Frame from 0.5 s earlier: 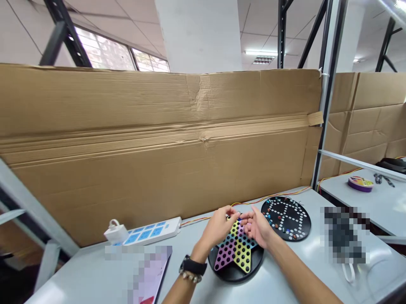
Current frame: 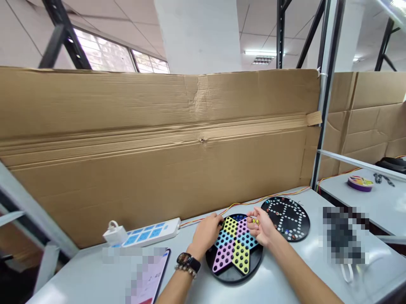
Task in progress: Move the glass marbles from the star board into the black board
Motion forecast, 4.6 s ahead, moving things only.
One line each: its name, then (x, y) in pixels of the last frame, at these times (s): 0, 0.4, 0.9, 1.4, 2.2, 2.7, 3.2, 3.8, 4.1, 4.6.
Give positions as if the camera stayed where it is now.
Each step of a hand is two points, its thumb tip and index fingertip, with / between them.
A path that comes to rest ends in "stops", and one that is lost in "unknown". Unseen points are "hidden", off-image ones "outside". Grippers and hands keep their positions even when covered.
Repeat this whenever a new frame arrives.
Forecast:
handful of yellow marbles: (254, 220) (253, 220) (247, 224) (255, 221) (254, 221) (253, 222) (265, 211) hidden hidden hidden
left hand: (217, 226)/(222, 224) (217, 229)/(219, 235) (238, 218)/(244, 216) (212, 232)/(218, 233) (207, 238)/(216, 238) (219, 225)/(222, 226) (243, 209)/(247, 206) (238, 221)/(235, 214) (239, 217)/(236, 213) (252, 204)/(254, 205)
right hand: (252, 208)/(249, 213) (252, 207)/(248, 214) (244, 210)/(243, 220) (253, 207)/(250, 213) (253, 204)/(249, 214) (252, 205)/(247, 215) (260, 200)/(261, 206) (270, 200)/(270, 207) (265, 199)/(266, 209) (261, 200)/(260, 205)

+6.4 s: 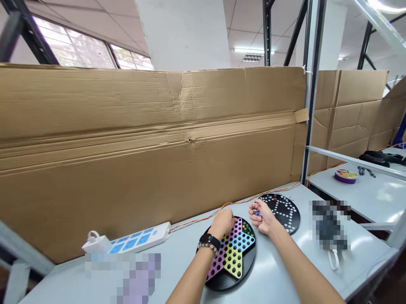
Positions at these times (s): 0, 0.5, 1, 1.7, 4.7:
handful of dark blue marbles: (256, 212) (252, 216) (250, 219) (259, 208) hidden
left hand: (239, 220)/(235, 215) (237, 219)/(233, 215) (237, 217)/(232, 213) (246, 202)/(248, 201) (252, 215)/(254, 215)
right hand: (254, 199)/(252, 206) (248, 203)/(247, 211) (246, 206)/(244, 214) (254, 198)/(255, 204) unknown

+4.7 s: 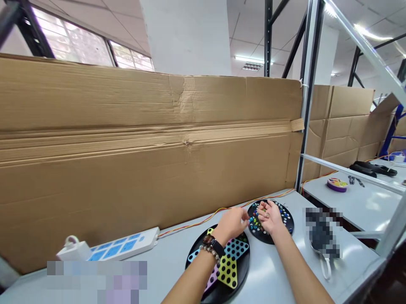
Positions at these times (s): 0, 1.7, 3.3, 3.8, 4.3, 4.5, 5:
left hand: (247, 223)/(249, 223) (251, 211)/(256, 206) (234, 238)/(236, 237) (242, 237)/(238, 227) (240, 235)/(237, 226) unknown

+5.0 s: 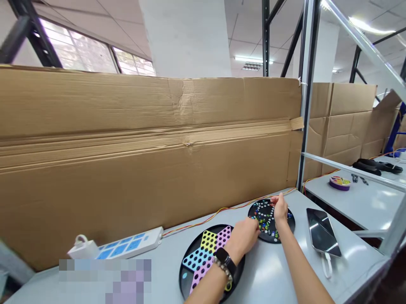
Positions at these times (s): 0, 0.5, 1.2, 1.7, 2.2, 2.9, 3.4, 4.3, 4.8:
teal glass marble: hidden hidden hidden (251, 222) (250, 222) (241, 230) (238, 227) (249, 217) hidden
left hand: (254, 230)/(255, 233) (218, 220)/(219, 218) (204, 258)/(204, 238) stops
right hand: (281, 192)/(272, 200) (278, 191)/(271, 200) (212, 265)/(211, 245) (256, 222)/(252, 221) (257, 231)/(252, 230) (250, 229)/(243, 225) (242, 228)/(238, 232) (247, 218)/(244, 217) (252, 222)/(249, 218)

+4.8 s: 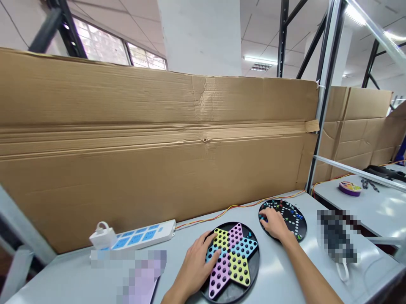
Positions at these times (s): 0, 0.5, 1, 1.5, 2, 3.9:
right hand: (262, 220)/(259, 216) (263, 217)/(260, 217) (246, 231)/(243, 229) (275, 210)/(270, 201) (269, 213)/(261, 205) (280, 218)/(287, 223)

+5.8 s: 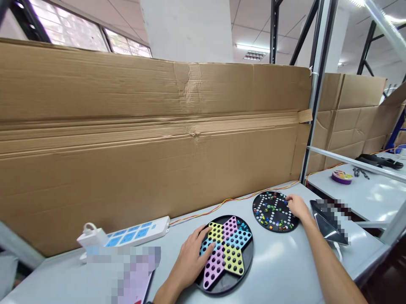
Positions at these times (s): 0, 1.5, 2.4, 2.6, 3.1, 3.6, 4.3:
right hand: (291, 203)/(286, 201) (285, 206)/(292, 212) (284, 204)/(288, 211) (288, 194)/(287, 199) (294, 189)/(293, 189) (275, 190)/(274, 193) (252, 199)/(253, 200)

